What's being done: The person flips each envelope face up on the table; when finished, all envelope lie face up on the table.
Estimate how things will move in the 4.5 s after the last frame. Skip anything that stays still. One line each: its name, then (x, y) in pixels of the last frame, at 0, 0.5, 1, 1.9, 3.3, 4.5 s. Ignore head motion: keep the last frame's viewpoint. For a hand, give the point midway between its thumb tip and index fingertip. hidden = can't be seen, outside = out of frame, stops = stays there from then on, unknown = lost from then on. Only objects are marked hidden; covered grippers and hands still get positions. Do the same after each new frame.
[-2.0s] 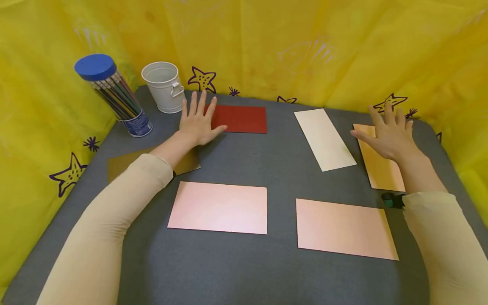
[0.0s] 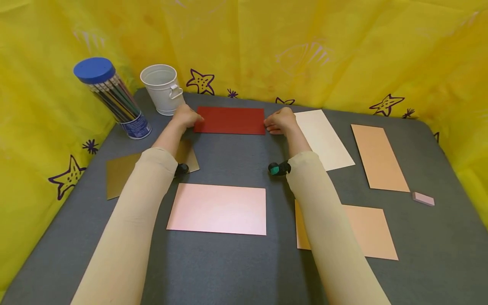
red envelope: (230, 120) (230, 120) (237, 108) (239, 109) (240, 111) (236, 111)
left hand: (195, 119) (194, 118) (196, 103) (201, 102) (200, 113) (194, 121)
right hand: (262, 121) (263, 121) (269, 111) (272, 108) (270, 119) (258, 115)

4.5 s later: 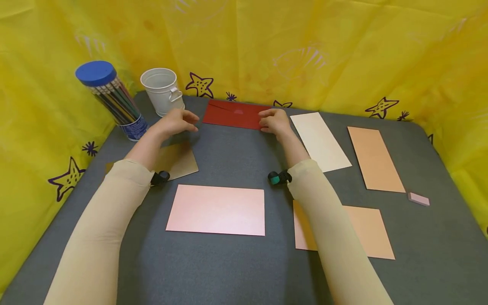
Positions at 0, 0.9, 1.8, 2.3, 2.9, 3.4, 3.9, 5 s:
gold envelope: (158, 165) (158, 165) (163, 155) (187, 149) (221, 137) (231, 128) (231, 125) (228, 137)
left hand: (193, 123) (172, 152) (181, 136) (190, 129) (182, 126) (186, 128) (185, 124) (185, 129)
right hand: (256, 117) (203, 143) (196, 152) (223, 141) (257, 134) (268, 133) (269, 130) (266, 134)

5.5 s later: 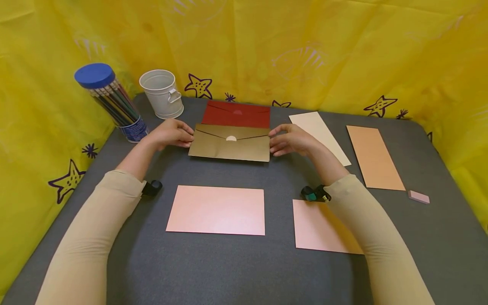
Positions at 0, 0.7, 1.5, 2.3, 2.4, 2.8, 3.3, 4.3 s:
pink envelope: (218, 210) (218, 210) (218, 210) (218, 210) (218, 210) (218, 210) (218, 210) (225, 196)
left hand: (190, 136) (192, 140) (192, 140) (229, 167) (233, 175) (234, 191) (229, 197) (231, 180)
right hand: (268, 138) (267, 143) (267, 144) (257, 164) (256, 168) (255, 180) (255, 177) (263, 186)

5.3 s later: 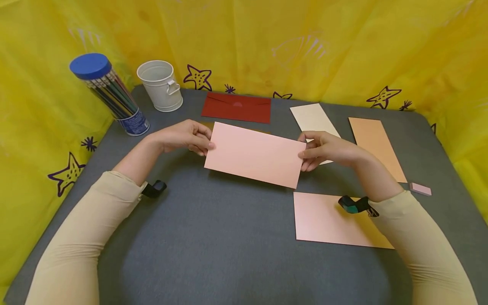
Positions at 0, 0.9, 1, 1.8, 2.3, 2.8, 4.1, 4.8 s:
pink envelope: (255, 154) (258, 128) (259, 127) (254, 137) (245, 154) (232, 172) (221, 184) (219, 183)
left hand: (208, 147) (207, 122) (207, 119) (210, 115) (204, 131) (190, 147) (183, 157) (192, 147)
right hand: (298, 154) (303, 134) (303, 130) (295, 133) (283, 144) (272, 158) (264, 168) (265, 165)

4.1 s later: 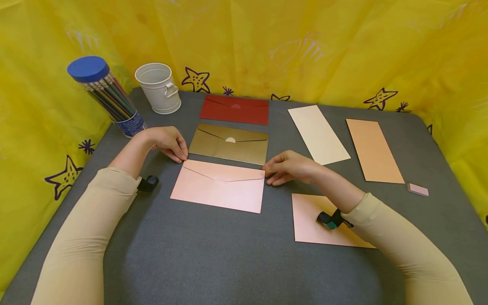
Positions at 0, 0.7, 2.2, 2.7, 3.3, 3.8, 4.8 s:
cream white envelope: hidden hidden (319, 135) (319, 135) (319, 135) (321, 133) (306, 111)
left hand: (181, 159) (190, 149) (290, 138) (304, 136) (309, 139) (306, 139) (276, 103)
right hand: (262, 170) (264, 166) (330, 115) (333, 116) (329, 126) (331, 127) (319, 105)

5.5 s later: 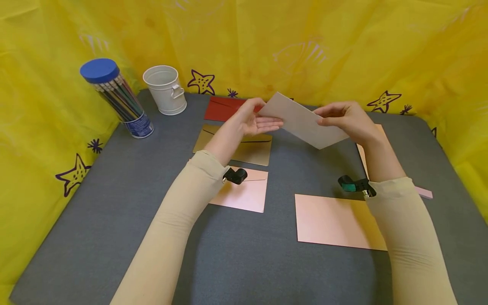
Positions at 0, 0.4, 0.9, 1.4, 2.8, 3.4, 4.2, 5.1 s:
cream white envelope: (302, 120) (298, 120) (305, 127) (303, 125) (313, 120) (310, 118) stops
left hand: (269, 106) (268, 112) (268, 116) (266, 113) (279, 124) (280, 124) (283, 124) (304, 134)
right hand: (313, 116) (314, 125) (324, 120) (341, 125) (347, 127) (344, 125) (358, 122) (390, 141)

